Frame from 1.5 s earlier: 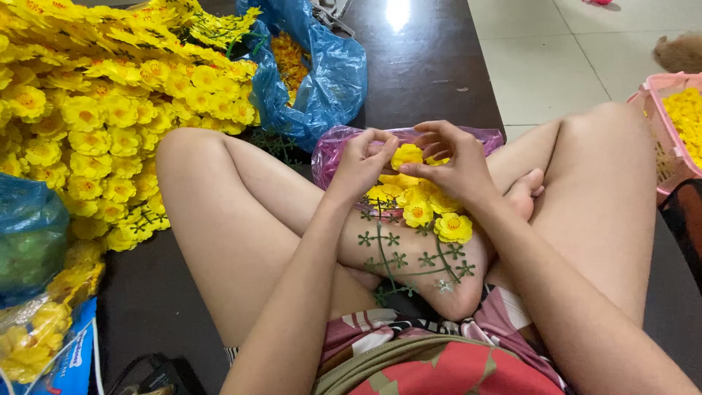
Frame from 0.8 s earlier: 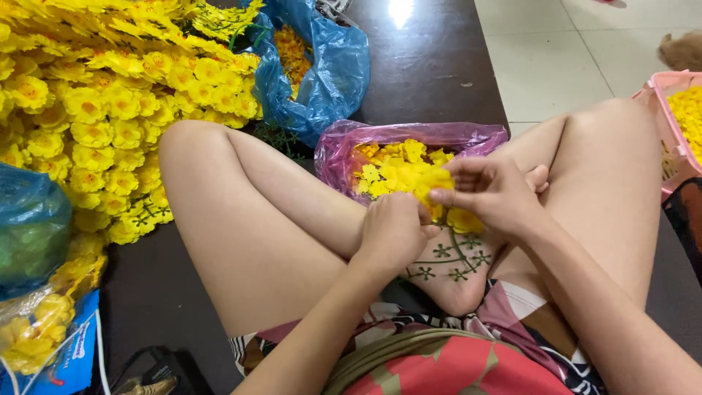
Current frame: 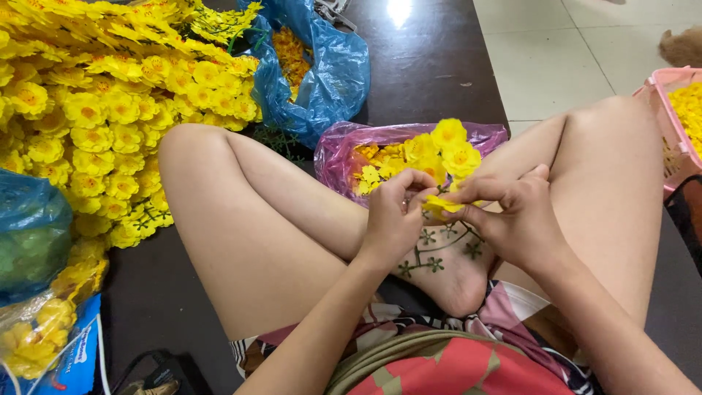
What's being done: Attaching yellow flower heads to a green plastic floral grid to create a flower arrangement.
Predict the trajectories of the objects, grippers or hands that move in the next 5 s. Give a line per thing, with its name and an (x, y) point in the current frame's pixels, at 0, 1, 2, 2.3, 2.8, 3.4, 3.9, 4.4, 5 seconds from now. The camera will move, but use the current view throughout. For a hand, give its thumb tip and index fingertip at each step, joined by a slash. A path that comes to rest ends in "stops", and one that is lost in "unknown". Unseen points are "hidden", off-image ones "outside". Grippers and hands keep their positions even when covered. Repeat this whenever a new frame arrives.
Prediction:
green plastic floral grid with yellow flowers: (441, 214) (438, 214) (435, 224) (427, 273) stops
yellow flower head: (442, 204) (445, 198) (446, 189) (471, 269) stops
left hand: (431, 188)/(434, 186) (438, 188)/(436, 182) (421, 168)/(427, 165) (373, 153)/(374, 152) (378, 158)/(372, 151) (377, 155)/(373, 149) (381, 154)/(372, 154) (385, 141)/(383, 139) (398, 135)/(398, 128)
right hand: (441, 209)/(445, 201) (450, 198)/(450, 198) (457, 198)/(468, 187) (440, 214)/(436, 203) (427, 164)/(433, 147) (435, 145)/(437, 144) (421, 139)/(422, 138) (399, 146)/(403, 137) (403, 146)/(409, 135)

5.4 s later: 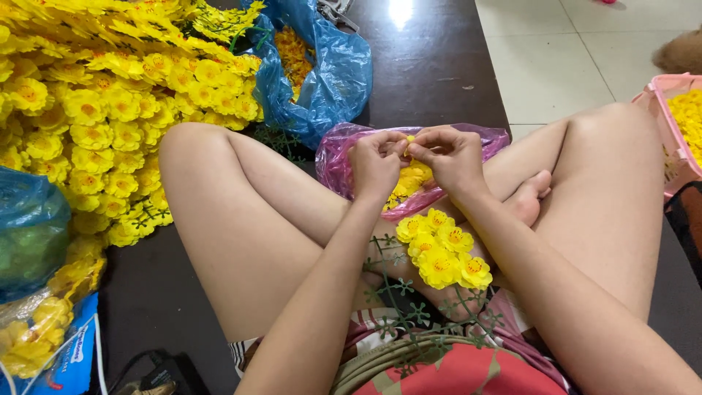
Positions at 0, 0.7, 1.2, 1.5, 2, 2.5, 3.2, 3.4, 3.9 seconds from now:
yellow flower head: (409, 142) (429, 135) (432, 133) (422, 142) (425, 139) (432, 144) (399, 140) (405, 142) (409, 142)
left hand: (405, 142)/(407, 135) (396, 175)/(405, 165) (388, 152)/(387, 145) (393, 146)/(388, 138) (397, 149)/(385, 141) (379, 149)/(367, 141) (395, 136)/(389, 132) (401, 137)/(397, 130) (402, 140)/(402, 128)
right hand: (408, 148)/(414, 138) (429, 130)/(432, 127) (424, 136)/(432, 126) (407, 162)/(423, 135) (409, 158)/(427, 131) (416, 161)/(435, 136) (397, 158)/(399, 142) (403, 152)/(404, 143) (406, 147)/(414, 141)

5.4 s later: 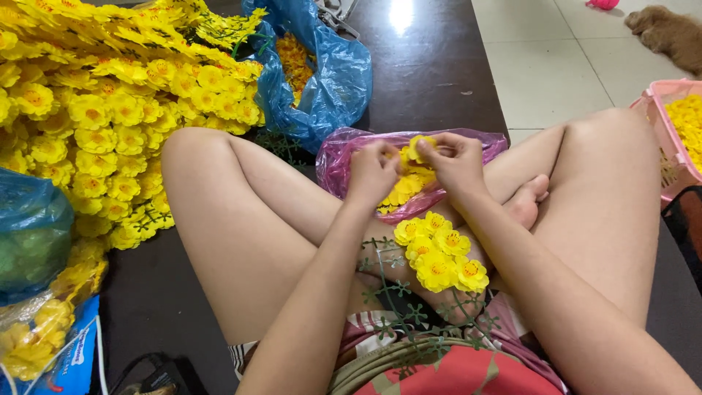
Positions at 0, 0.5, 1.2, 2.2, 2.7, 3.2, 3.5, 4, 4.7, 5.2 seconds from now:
green plastic floral grid with yellow flowers: (429, 280) (429, 280) (429, 280) (429, 280) (429, 280) (429, 280) (429, 280) (428, 263) (414, 228) (422, 244)
yellow flower head: (421, 148) (427, 149) (419, 148) (420, 144) (409, 156) (411, 157) (411, 156) (433, 151) (435, 156) (439, 153)
left hand: (400, 161)/(402, 155) (398, 184)/(399, 175) (398, 160)/(386, 153) (381, 146)/(379, 150) (399, 140)/(396, 139) (406, 141)/(407, 140) (394, 138)/(402, 139) (413, 232)/(410, 221) (431, 172)/(380, 118) (433, 200)/(433, 192)
right hand: (419, 137)/(421, 138) (421, 144)/(426, 138) (405, 160)/(420, 137) (414, 143)/(416, 133) (404, 163)/(407, 154) (408, 161)/(413, 148) (404, 160)/(416, 130) (422, 150)/(428, 143) (427, 162)/(430, 147) (435, 148)/(439, 136)

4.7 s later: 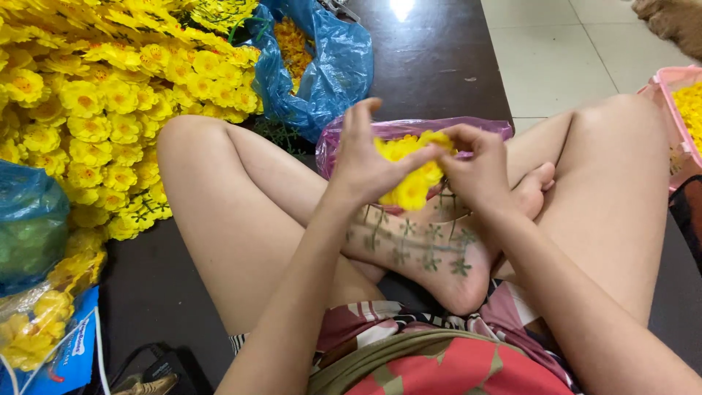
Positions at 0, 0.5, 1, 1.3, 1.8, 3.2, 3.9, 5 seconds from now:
green plastic floral grid with yellow flowers: (417, 217) (424, 234) (428, 224) (431, 223) (431, 223) (437, 268) (422, 252) (422, 252)
yellow flower head: (438, 144) (442, 140) (441, 177) (451, 186) (455, 181) (466, 231) (434, 206) (434, 206)
left hand: (434, 159)/(382, 103) (436, 188)/(436, 180) (432, 169)/(440, 157) (439, 168)/(440, 155) (442, 172)/(449, 167) (441, 229)/(454, 233) (370, 155)/(370, 150) (398, 140)/(399, 133)
right hand: (429, 149)/(433, 134) (439, 134)/(443, 121) (439, 181)/(449, 172) (441, 193)/(451, 180) (448, 186)/(456, 182) (455, 162)/(457, 152) (438, 151)/(449, 141) (401, 157)/(411, 144)

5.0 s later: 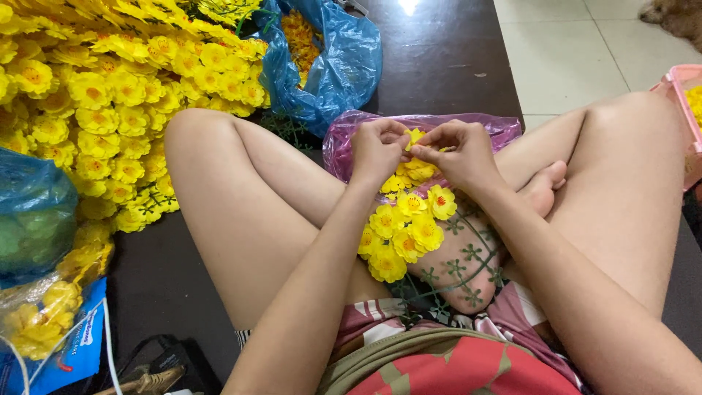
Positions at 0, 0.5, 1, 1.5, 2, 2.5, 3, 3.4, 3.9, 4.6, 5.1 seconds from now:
yellow flower head: (415, 139) (417, 138) (427, 138) (454, 127) (447, 127) (452, 132) (450, 135) (415, 137) stops
left hand: (407, 136)/(408, 128) (412, 138)/(417, 132) (416, 135)/(424, 127) (417, 162)/(405, 152) (414, 144)/(413, 133) (423, 145)/(414, 128) (394, 134)/(390, 125) (400, 129)/(396, 125) (412, 129)/(412, 119) (413, 127)/(416, 117) (415, 128)/(418, 117)
right hand: (409, 152)/(420, 139) (410, 148)/(420, 140) (409, 143)/(416, 119) (450, 124)/(449, 118) (427, 150)/(439, 118) (428, 152)/(444, 125) (426, 156)/(441, 130) (417, 142)/(414, 126) (416, 141)/(416, 132) (420, 138)/(417, 127) (422, 135)/(421, 126)

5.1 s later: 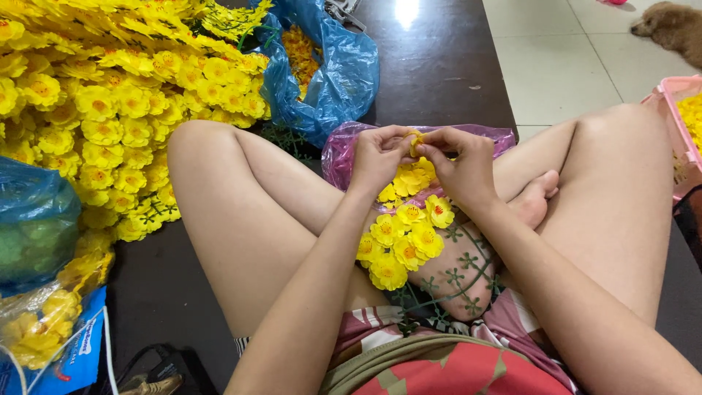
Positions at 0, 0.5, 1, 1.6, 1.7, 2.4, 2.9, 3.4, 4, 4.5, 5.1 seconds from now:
yellow flower head: (415, 142) (424, 145) (439, 142) (435, 144) (437, 145) (444, 144) (438, 153) (415, 150) (409, 147) (412, 145) (416, 143)
left hand: (413, 138)/(416, 128) (411, 138)/(407, 132) (413, 175)/(406, 160) (412, 154)/(409, 145) (407, 149)/(402, 142) (408, 164)/(417, 153) (389, 141)/(384, 135) (392, 137)/(386, 141) (403, 134)/(400, 131) (410, 135)/(409, 130) (409, 131)/(411, 130)
right hand: (420, 145)/(419, 136) (415, 143)/(418, 132) (429, 144)/(435, 130) (421, 162)/(433, 135) (422, 162)/(436, 136) (427, 161)/(444, 138) (427, 170)/(437, 148) (408, 159)/(414, 133) (410, 158)/(412, 145) (412, 155)/(416, 140) (412, 150)/(421, 141)

